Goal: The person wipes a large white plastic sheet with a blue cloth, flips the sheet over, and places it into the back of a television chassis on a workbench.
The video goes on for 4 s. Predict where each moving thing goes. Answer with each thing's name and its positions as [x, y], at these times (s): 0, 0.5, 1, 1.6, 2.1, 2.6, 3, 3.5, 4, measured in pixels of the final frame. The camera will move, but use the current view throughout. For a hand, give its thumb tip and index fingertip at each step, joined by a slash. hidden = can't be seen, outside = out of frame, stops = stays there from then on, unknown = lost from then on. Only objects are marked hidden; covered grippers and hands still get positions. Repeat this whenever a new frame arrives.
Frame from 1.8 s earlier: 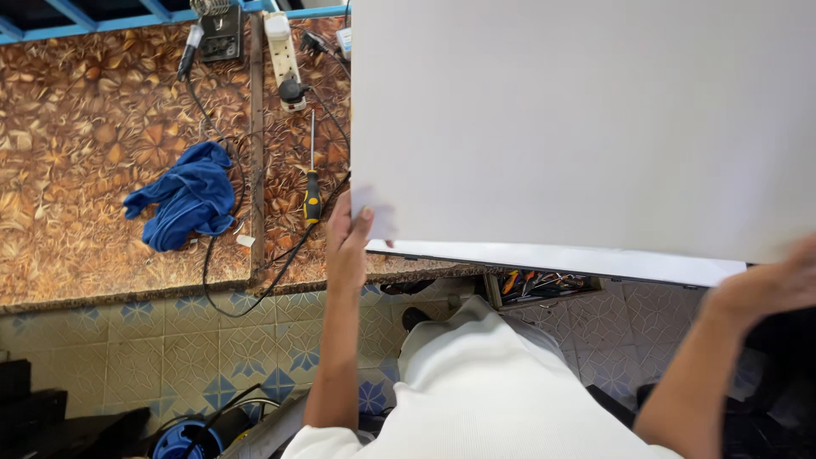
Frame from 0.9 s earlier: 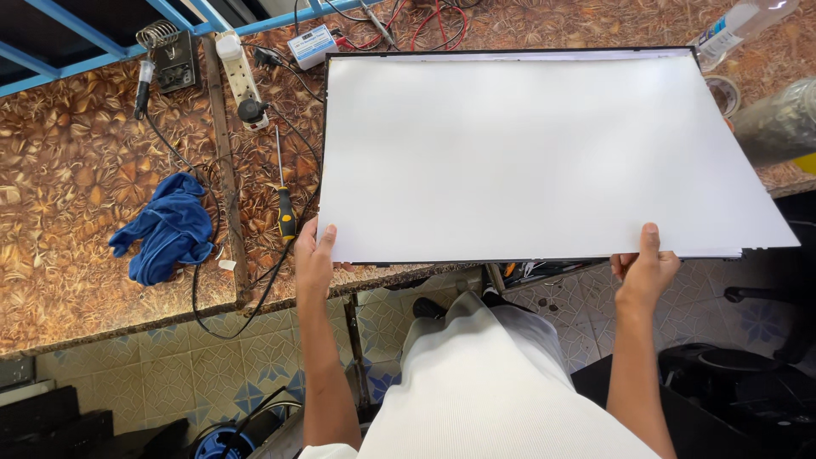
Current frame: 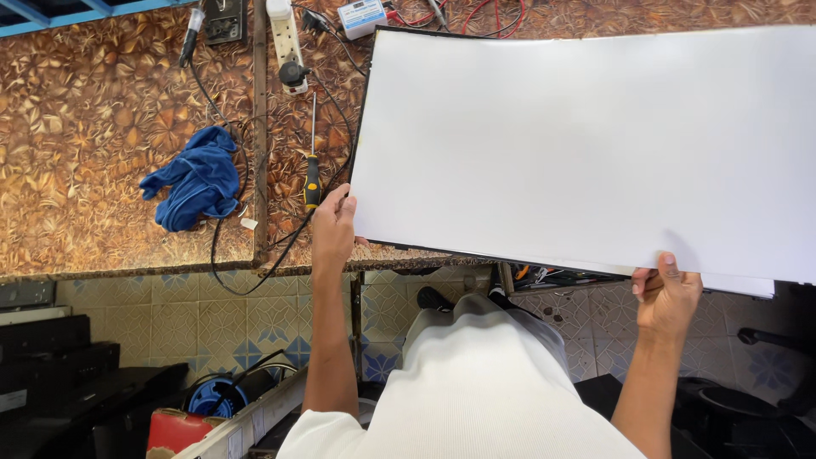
large white plastic sheet: [587, 150] [571, 156] [566, 165] [540, 191] [518, 176] [514, 173] [515, 167] [519, 168] [522, 168]
black-framed television chassis: [564, 156] [566, 162] [560, 167] [540, 193] [516, 173] [513, 171] [516, 168] [521, 172] [525, 173]
left hand: [351, 205]/[348, 190] [345, 195]/[347, 180] [354, 246]/[358, 227] [338, 181]/[344, 181] [355, 103]/[360, 99] [344, 94]/[360, 97] [345, 96]/[353, 92] [348, 111]/[355, 110] [359, 105]/[357, 105]
right hand: [668, 258]/[656, 270] [667, 254]/[663, 278] [685, 259]/[682, 272] [659, 280]/[638, 290] [666, 299]/[660, 318] [626, 316]/[624, 334] [622, 303]/[643, 325] [610, 288]/[625, 306] [603, 286]/[617, 301]

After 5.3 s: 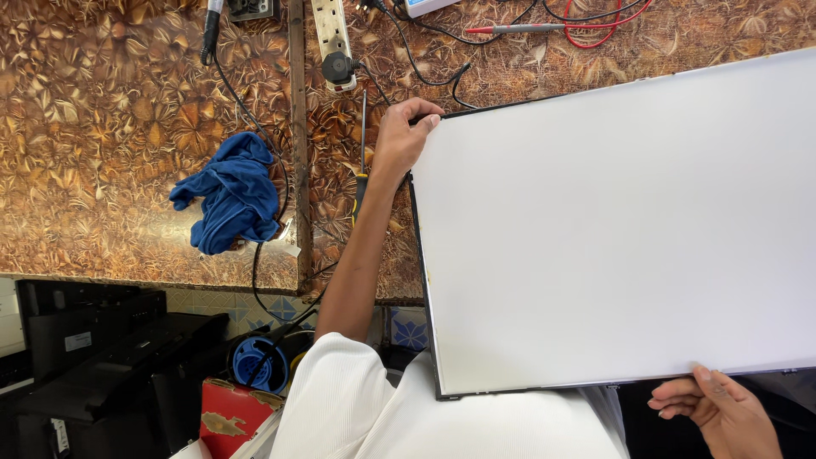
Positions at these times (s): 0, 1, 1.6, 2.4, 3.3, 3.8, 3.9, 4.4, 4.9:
large white plastic sheet: [625, 232] [628, 234] [630, 232] [637, 233] [660, 227] [674, 229] [671, 228] [700, 231] [689, 221]
left hand: [438, 123]/[445, 123] [434, 123]/[447, 122] [447, 120]/[446, 124] [446, 122]/[445, 126] [639, 98]/[649, 83] [641, 102]/[669, 85] [639, 101]/[664, 84] [644, 103]/[670, 86] [621, 90]/[647, 89]
right hand: [699, 375]/[669, 399] [699, 379]/[673, 385] [675, 374]/[660, 396] [673, 371]/[660, 398] [736, 400]/[710, 401] outside outside outside outside

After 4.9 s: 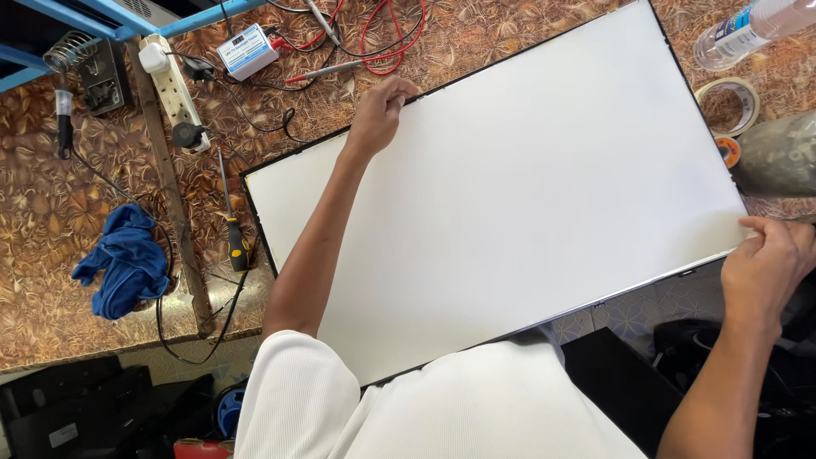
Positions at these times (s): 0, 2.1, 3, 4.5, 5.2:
large white plastic sheet: [495, 198] [502, 190] [522, 182] [517, 180] [513, 181]
left hand: [400, 105]/[419, 100] [422, 99]/[424, 99] [601, 32]/[608, 22] [575, 45]/[572, 48] [556, 42]/[563, 41]
right hand: [764, 249]/[745, 228] [768, 250]/[753, 228] [770, 239]/[758, 218] [767, 199]/[760, 218] [761, 200]/[751, 218]

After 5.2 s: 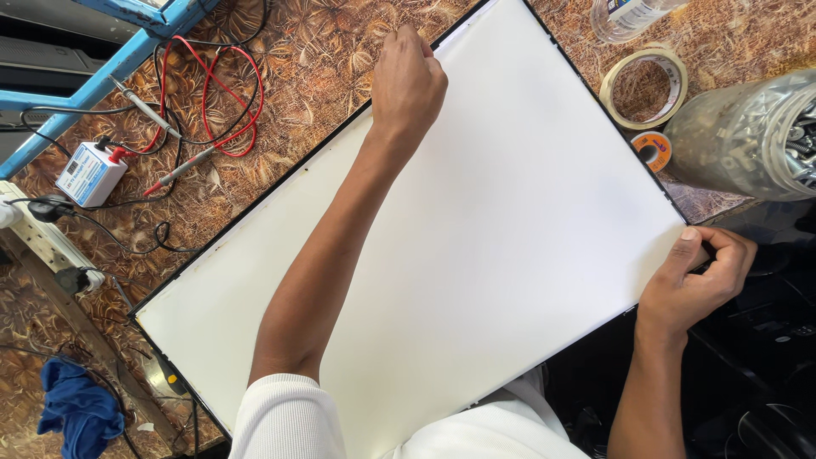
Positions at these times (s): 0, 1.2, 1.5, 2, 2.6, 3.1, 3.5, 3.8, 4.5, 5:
large white plastic sheet: [412, 261] [418, 283] [416, 286] [430, 271] [416, 268] stops
left hand: [418, 73]/[427, 67] [421, 82]/[425, 85] [419, 80]/[427, 83] [427, 55]/[417, 64] [429, 59]/[422, 67] [438, 44]/[433, 60] [456, 41]/[452, 56] [477, 24]/[445, 39] [480, 30]/[453, 26] [481, 32]/[459, 37]
right hand: [696, 236]/[695, 245] [779, 314]/[774, 292] [760, 316]/[759, 295] [730, 308]/[718, 270] [674, 291]/[674, 273] [670, 288]/[677, 272] [670, 286]/[676, 272] [667, 284]/[673, 273] [669, 288]/[672, 274] [669, 285]/[660, 273]

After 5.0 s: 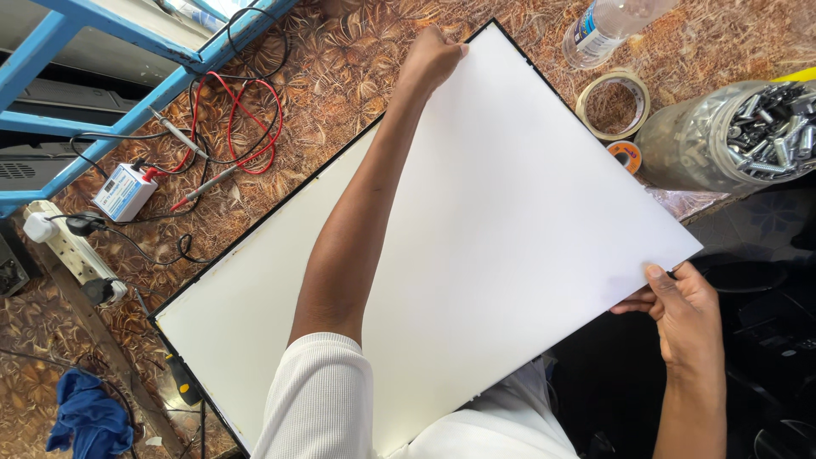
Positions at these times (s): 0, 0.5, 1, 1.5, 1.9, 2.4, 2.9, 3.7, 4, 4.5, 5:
left hand: [467, 60]/[448, 63] [471, 58]/[461, 63] [463, 64]/[464, 61] [455, 66]/[462, 60] [464, 49]/[448, 70] [462, 54]/[457, 63] [460, 64]/[458, 62] [454, 69]/[470, 54] [467, 60]/[463, 68] [465, 67]/[449, 65] [468, 66]/[467, 67]
right hand: [649, 274]/[642, 265] [645, 277]/[640, 276] [645, 276]/[644, 280] [648, 279]/[647, 288] [648, 281]/[646, 289] [646, 281]/[642, 288] [642, 284]/[639, 282] [635, 277]/[633, 272] [632, 276]/[630, 277] [632, 281]/[634, 288] [692, 265]/[681, 275]

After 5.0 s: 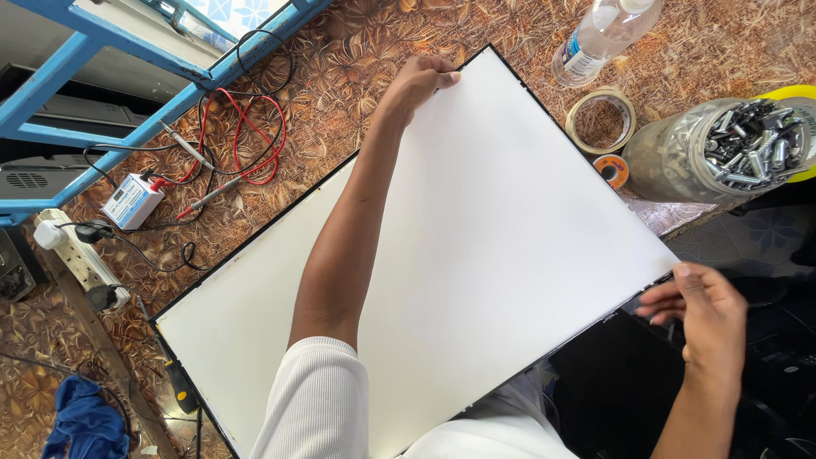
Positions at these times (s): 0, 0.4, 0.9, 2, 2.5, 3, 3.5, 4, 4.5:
large white plastic sheet: [416, 280] [415, 282] [408, 281] [397, 283] [369, 308] [330, 341] [342, 346] [367, 321] [343, 328]
left hand: [462, 82]/[462, 84] [467, 84]/[464, 86] [473, 82]/[457, 87] [393, 150]/[399, 138] [179, 387]/[179, 377] [207, 419]/[208, 407] [172, 325]/[166, 312] [163, 312]/[170, 306] [150, 320]/[151, 328]
right hand: [678, 273]/[669, 283] [541, 161]/[535, 173] [459, 73]/[464, 73] [455, 77]/[453, 65] unknown

